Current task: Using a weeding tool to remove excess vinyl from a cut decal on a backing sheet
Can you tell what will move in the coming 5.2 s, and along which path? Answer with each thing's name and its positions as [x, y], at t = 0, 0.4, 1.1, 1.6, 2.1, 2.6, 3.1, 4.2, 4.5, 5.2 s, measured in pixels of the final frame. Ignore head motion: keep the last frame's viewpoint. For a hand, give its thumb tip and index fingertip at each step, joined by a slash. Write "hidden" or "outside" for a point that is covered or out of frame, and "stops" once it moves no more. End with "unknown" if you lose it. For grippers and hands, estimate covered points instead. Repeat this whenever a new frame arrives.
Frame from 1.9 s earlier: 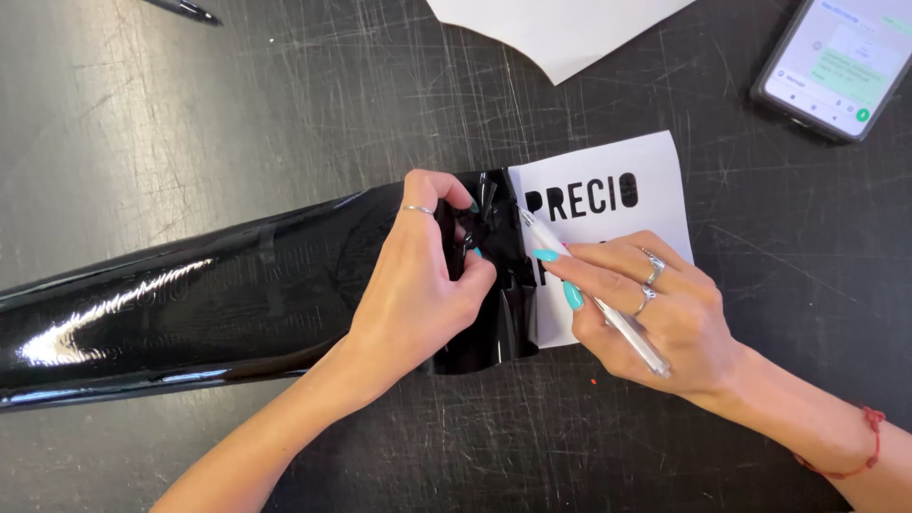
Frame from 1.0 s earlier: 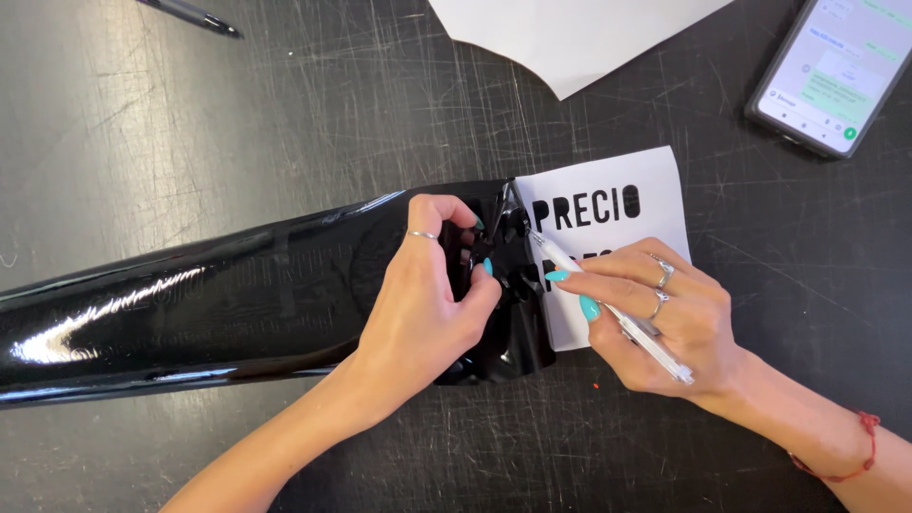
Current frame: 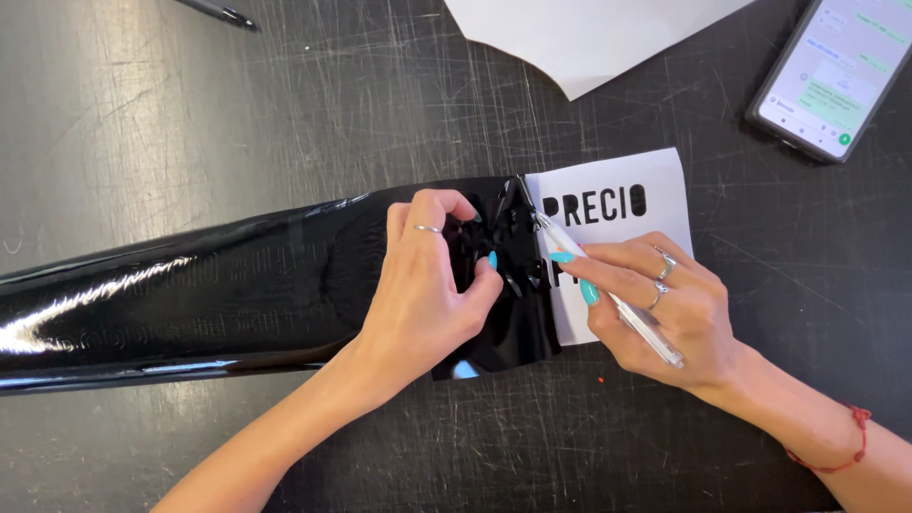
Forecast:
white weeding pen: [610, 291] [612, 284] [600, 251] [583, 250] [583, 246] [583, 247] [576, 248] [586, 307] [581, 311] [602, 252]
black vinyl decal on white backing sheet: [362, 282] [365, 282] [363, 288] [368, 285] [373, 287] [373, 288] [374, 289] [392, 277] [390, 276] [370, 283]
left hand: [482, 265]/[468, 223] [483, 264]/[471, 224] [481, 272]/[464, 230] [470, 274]/[449, 238] [466, 282]/[435, 246] [460, 299]/[421, 276] [452, 297]/[411, 269] [476, 296]/[432, 205] [468, 291]/[430, 203] [467, 309]/[424, 226]
right hand: [609, 280]/[569, 265] [610, 274]/[573, 260] [544, 316]/[574, 276] [533, 330]/[549, 235] [588, 268]/[545, 230] [601, 273]/[552, 252] [597, 278]/[556, 268] [581, 331]/[581, 327] [584, 327]/[578, 321] [564, 292]/[568, 259]

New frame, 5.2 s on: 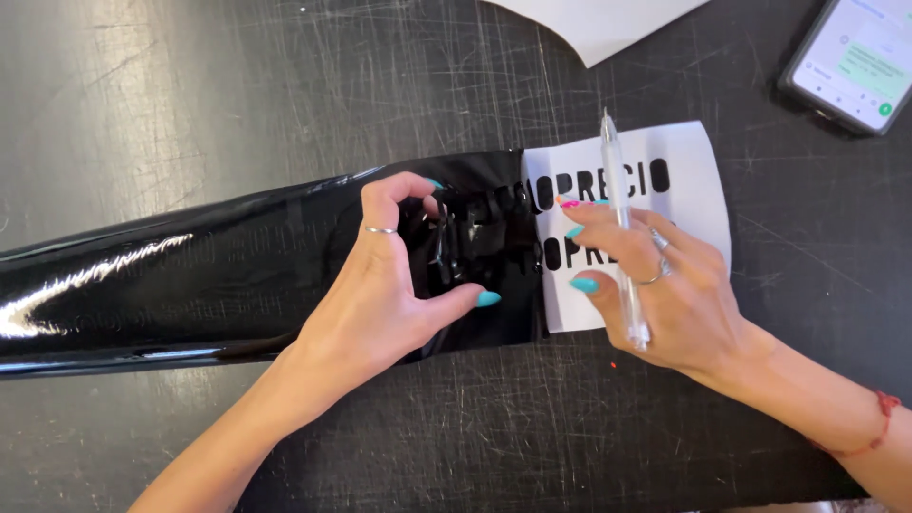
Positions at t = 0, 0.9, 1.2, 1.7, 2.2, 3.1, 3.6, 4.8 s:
white weeding pen: [624, 232] [587, 222] [589, 218] [570, 233] [579, 226] [579, 224] [579, 226] [601, 287]
black vinyl decal on white backing sheet: [373, 265] [368, 266] [367, 268] [364, 270] [353, 270] [343, 269] [337, 265] [361, 274]
left hand: [476, 294]/[431, 205] [440, 214]/[398, 203] [436, 214]/[402, 203] [431, 213]/[401, 202] [435, 217]/[400, 206] [441, 216]/[407, 206] [411, 234]/[370, 224] [476, 258]/[385, 204]
right hand: [582, 276]/[585, 240] [561, 267]/[566, 255] [554, 271]/[559, 239] [534, 299]/[548, 250] [541, 278]/[549, 249] [545, 261]/[536, 231] [550, 259]/[532, 210] [562, 335]/[566, 288]

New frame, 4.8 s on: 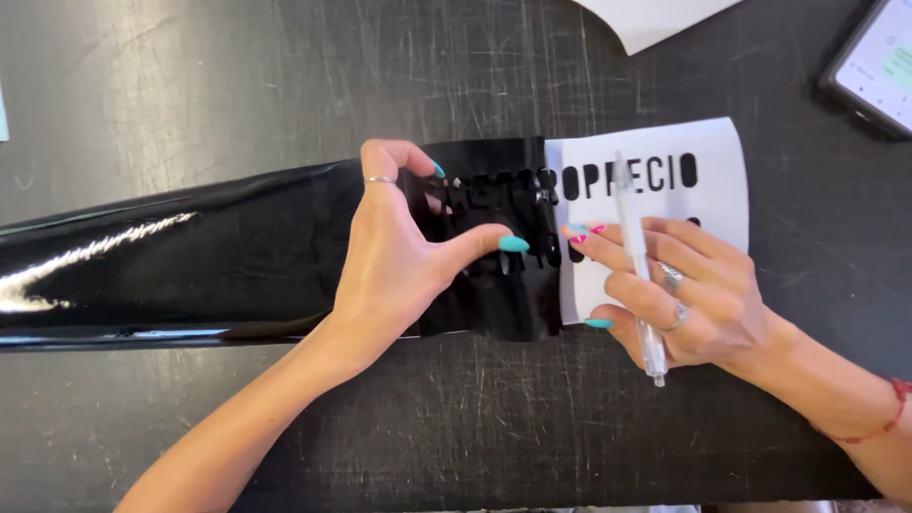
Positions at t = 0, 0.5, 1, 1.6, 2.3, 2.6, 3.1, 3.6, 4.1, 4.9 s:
white weeding pen: [640, 271] [630, 287] [615, 290] [634, 283] [629, 289] [624, 292] [622, 301] [621, 301] [629, 301] [658, 318]
left hand: [514, 237]/[425, 179] [496, 232]/[427, 181] [513, 237]/[440, 182] [501, 236]/[453, 183] [501, 238]/[452, 185] [495, 234]/[449, 185] [489, 237]/[447, 182] [505, 233]/[448, 185] [478, 235]/[443, 179] [484, 235]/[442, 182]
right hand: [597, 317]/[603, 271] [592, 341]/[612, 297] [566, 337]/[598, 300] [588, 332]/[615, 299] [585, 352]/[611, 303] [580, 349]/[611, 303] [586, 359]/[593, 301] [586, 363]/[593, 297] [595, 367]/[619, 313] [603, 373]/[622, 321]

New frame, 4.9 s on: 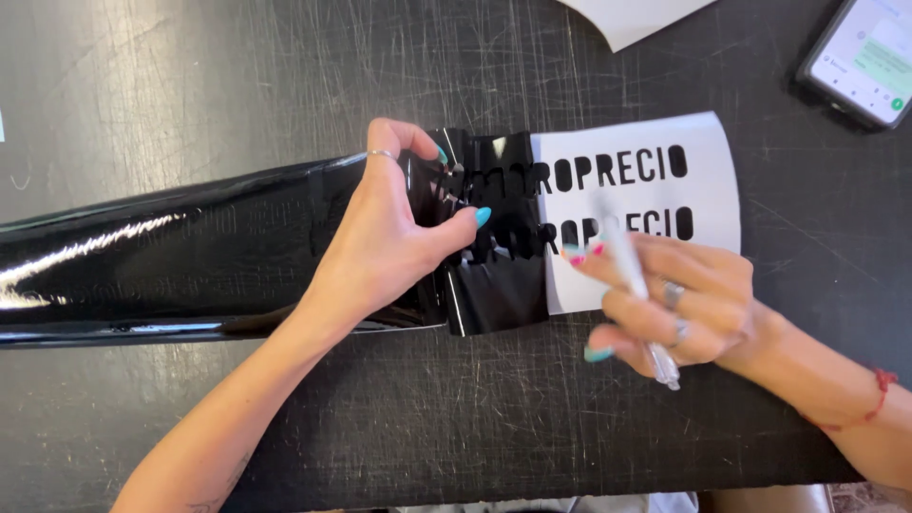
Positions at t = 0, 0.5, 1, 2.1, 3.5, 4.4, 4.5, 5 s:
white weeding pen: [637, 291] [591, 283] [597, 273] [666, 249] [668, 244] [639, 206] stops
black vinyl decal on white backing sheet: [393, 239] [375, 241] [368, 246] [421, 225] [412, 225] [395, 230] [394, 232] [382, 237]
left hand: [468, 215]/[427, 164] [458, 219]/[416, 168] [454, 234]/[417, 183] [460, 218]/[420, 168] [448, 211]/[414, 158] [453, 215]/[414, 168] [452, 218]/[412, 168] [435, 241]/[396, 198]
right hand: [586, 345]/[603, 296] [537, 342]/[554, 243] [559, 292]/[555, 235] [619, 246]/[614, 238] [622, 245]/[611, 235] [600, 200]/[595, 191] stops

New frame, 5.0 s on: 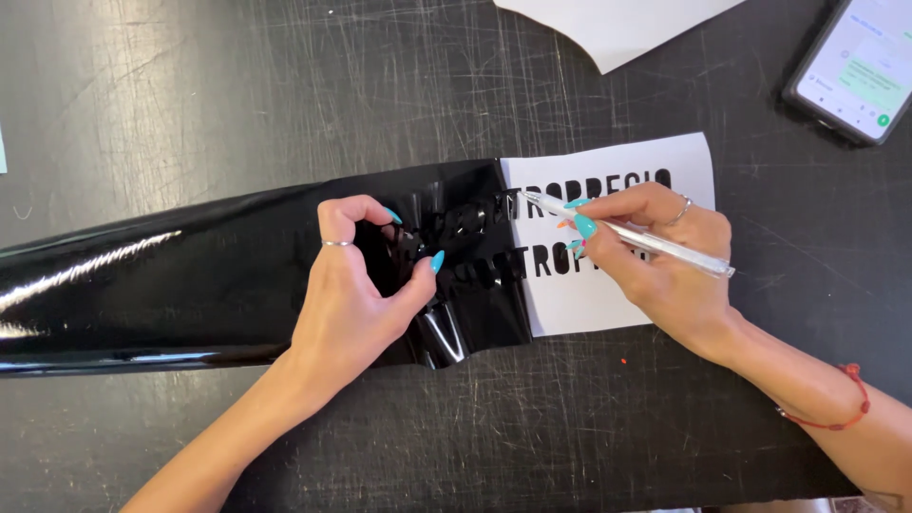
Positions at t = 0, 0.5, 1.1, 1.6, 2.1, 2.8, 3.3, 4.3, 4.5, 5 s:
white weeding pen: [628, 234] [605, 233] [562, 243] [572, 290] [567, 293] [577, 293] [597, 297] [534, 318] [550, 311] [555, 232]
black vinyl decal on white backing sheet: [375, 265] [374, 265] [376, 263] [376, 265] [393, 258] [388, 262] [385, 257] [379, 262] [371, 262] [362, 258]
left hand: [427, 267]/[388, 227] [444, 254]/[404, 212] [418, 269]/[378, 227] [421, 267]/[377, 225] [402, 269]/[366, 217] [392, 251]/[360, 205] [399, 249]/[363, 201] [382, 245]/[355, 200] [378, 245]/[354, 197] [403, 235]/[362, 190]
right hand: [591, 228]/[587, 219] [575, 245]/[560, 245] [517, 295]/[535, 254] [534, 317]/[521, 258] [520, 340]/[557, 305] [537, 331]/[566, 304] [557, 357]/[573, 319] [498, 346]/[540, 330] [512, 345]/[537, 319] [508, 269]/[540, 253]

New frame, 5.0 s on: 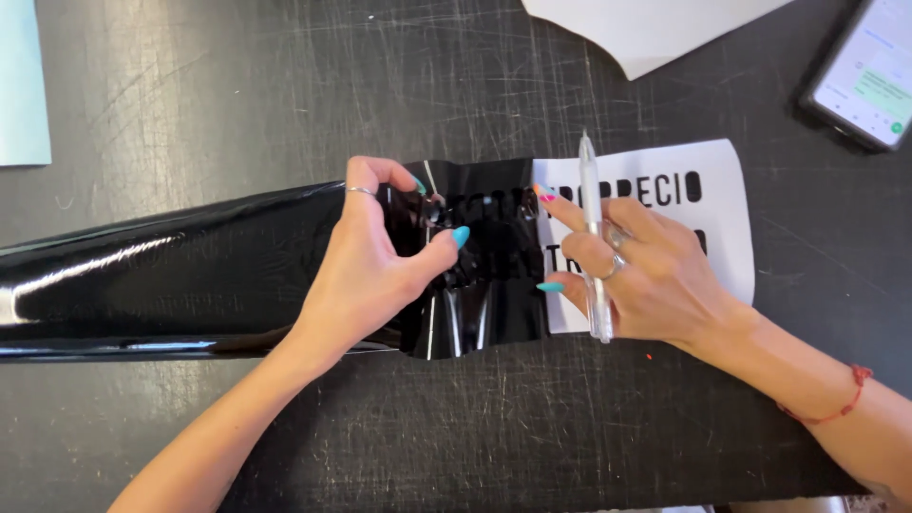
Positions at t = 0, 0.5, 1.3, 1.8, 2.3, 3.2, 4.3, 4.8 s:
white weeding pen: [596, 238] [584, 244] [592, 256] [620, 242] [668, 346] [710, 284] stops
black vinyl decal on white backing sheet: [408, 261] [413, 256] [415, 262] [418, 266] [447, 288] [470, 274] stops
left hand: [450, 238]/[410, 195] [454, 231]/[413, 193] [421, 256]/[387, 211] [416, 249]/[378, 210] [445, 270]/[404, 238] [460, 259]/[427, 221] [452, 247]/[418, 209] [449, 248]/[418, 211]
right hand: [548, 273]/[580, 258] [544, 288]/[570, 258] [551, 289]/[573, 260] [587, 270]/[588, 260] [640, 394]/[619, 315] [656, 268]/[650, 279] stops

